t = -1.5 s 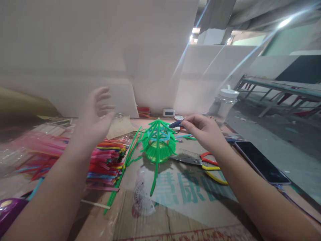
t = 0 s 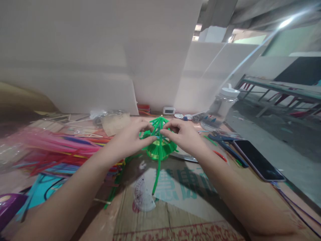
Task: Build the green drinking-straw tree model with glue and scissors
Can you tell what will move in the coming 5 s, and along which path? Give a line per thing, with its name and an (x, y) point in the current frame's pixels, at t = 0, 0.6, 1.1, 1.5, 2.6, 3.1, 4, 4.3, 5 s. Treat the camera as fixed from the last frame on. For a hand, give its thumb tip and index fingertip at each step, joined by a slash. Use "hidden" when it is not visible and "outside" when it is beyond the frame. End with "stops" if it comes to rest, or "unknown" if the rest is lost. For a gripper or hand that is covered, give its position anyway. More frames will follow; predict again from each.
green straw piece: (156, 179) (156, 177) (156, 173) (157, 176) (158, 175) (157, 176) stops
left hand: (157, 137)/(154, 134) (160, 139)/(157, 121) (159, 138)/(159, 119) (156, 134)/(156, 136) (154, 128)/(155, 124) (157, 126)/(159, 119) (162, 121)/(162, 119) (163, 119)/(162, 118) (160, 119)/(161, 119)
right hand: (161, 131)/(163, 134) (170, 138)/(169, 140) (170, 139)/(167, 141) (172, 132)/(171, 134) (167, 121)/(166, 122) (161, 121)/(159, 117) (166, 124)/(163, 124) stops

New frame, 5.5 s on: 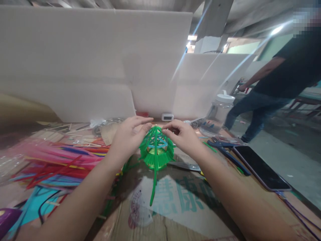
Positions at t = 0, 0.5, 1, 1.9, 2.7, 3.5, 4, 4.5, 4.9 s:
green straw tree model: (156, 147) (157, 148) (157, 148) (157, 149) (158, 153) (157, 159) (157, 159) (157, 159) (157, 153)
green straw piece: (154, 189) (154, 189) (154, 190) (155, 192) (157, 198) (166, 202) (166, 202) (166, 202) (166, 197)
left hand: (152, 124)/(154, 122) (155, 127)/(156, 128) (154, 127)/(155, 128) (151, 123)/(150, 120) (156, 153)/(158, 131) (174, 175)/(173, 178) (162, 161)/(155, 164) (135, 150)/(125, 152) (146, 167)/(147, 163)
right hand: (163, 130)/(162, 132) (160, 127)/(157, 127) (159, 127)/(157, 126) (182, 114)/(177, 118) (185, 137)/(184, 144) (170, 171)/(179, 170) (154, 159)/(163, 159) (185, 152)/(187, 152) (168, 164)/(170, 165)

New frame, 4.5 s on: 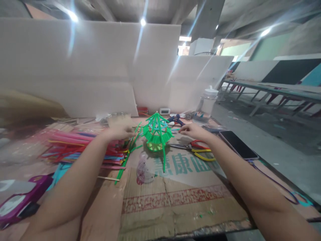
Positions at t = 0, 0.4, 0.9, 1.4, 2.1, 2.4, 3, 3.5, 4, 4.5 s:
green straw tree model: (157, 133) (156, 132) (159, 117) (161, 117) (159, 127) (158, 128) (159, 127) (159, 124) (158, 121) (155, 120)
red and yellow handled scissors: (191, 149) (191, 149) (191, 149) (191, 149) (191, 149) (191, 149) (192, 147) (202, 137) (187, 134) (182, 132)
green straw piece: (164, 159) (164, 159) (180, 136) (183, 132) (160, 154) (159, 154) (159, 152) (150, 148) (149, 147) (152, 147)
left hand: (139, 131)/(132, 133) (148, 145)/(149, 144) (155, 130)/(154, 135) (159, 132)/(157, 139) (149, 137)/(149, 139) (145, 136)/(144, 139) (154, 131)/(147, 127) (152, 128)/(150, 123) (155, 131)/(152, 135) (155, 132)/(154, 136)
right hand: (178, 133)/(180, 133) (166, 143)/(167, 145) (165, 125)/(168, 131) (165, 123)/(163, 120) (165, 139)/(166, 143) (177, 136)/(175, 137) (201, 153)/(189, 145) (200, 143)/(195, 137) (184, 141)/(185, 139) (181, 140)/(179, 136)

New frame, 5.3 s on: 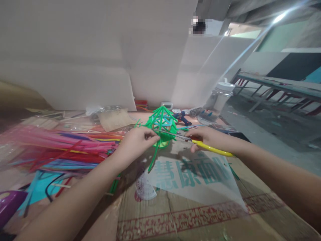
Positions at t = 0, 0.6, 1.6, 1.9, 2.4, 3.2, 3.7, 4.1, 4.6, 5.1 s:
red and yellow handled scissors: (191, 140) (194, 162) (187, 160) stops
blue hot glue gun: (182, 117) (182, 117) (182, 117) (182, 117) (182, 117) (182, 117) (182, 117) (181, 117) (198, 106) (200, 109)
green straw piece: (153, 157) (133, 173) (147, 172) stops
left hand: (159, 138)/(156, 142) (148, 149)/(144, 154) (156, 134)/(154, 116) (150, 128)/(151, 115) (147, 121)/(151, 115) (151, 123)/(149, 115) (152, 124)/(150, 115) (155, 125)/(155, 116) (154, 122)/(152, 113) (162, 117)/(159, 111)
right hand: (187, 151)/(187, 145) (196, 170)/(190, 163) (180, 136)/(179, 136) (173, 140)/(174, 142) (180, 136)/(183, 141) (185, 134)/(184, 132) (193, 123)/(192, 117) (179, 123)/(179, 119) (189, 113)/(187, 114) (187, 120)/(186, 120)

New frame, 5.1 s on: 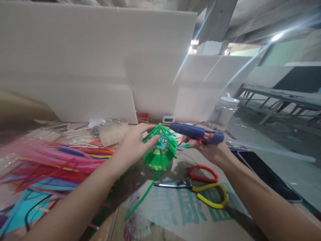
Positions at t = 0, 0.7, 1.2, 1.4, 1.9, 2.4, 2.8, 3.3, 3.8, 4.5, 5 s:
blue hot glue gun: (198, 133) (189, 137) (189, 138) (190, 137) (189, 138) (189, 139) (183, 147) (190, 139) (193, 148) (190, 149) (190, 154)
right hand: (186, 141)/(186, 139) (179, 143)/(186, 142) (178, 144)/(186, 142) (178, 144)/(187, 143) (178, 144)/(189, 143) (178, 143)/(188, 143) (186, 143)/(186, 144) (184, 141)/(190, 138) (190, 156)/(197, 151) (189, 156)/(197, 151) (188, 161)/(196, 155)

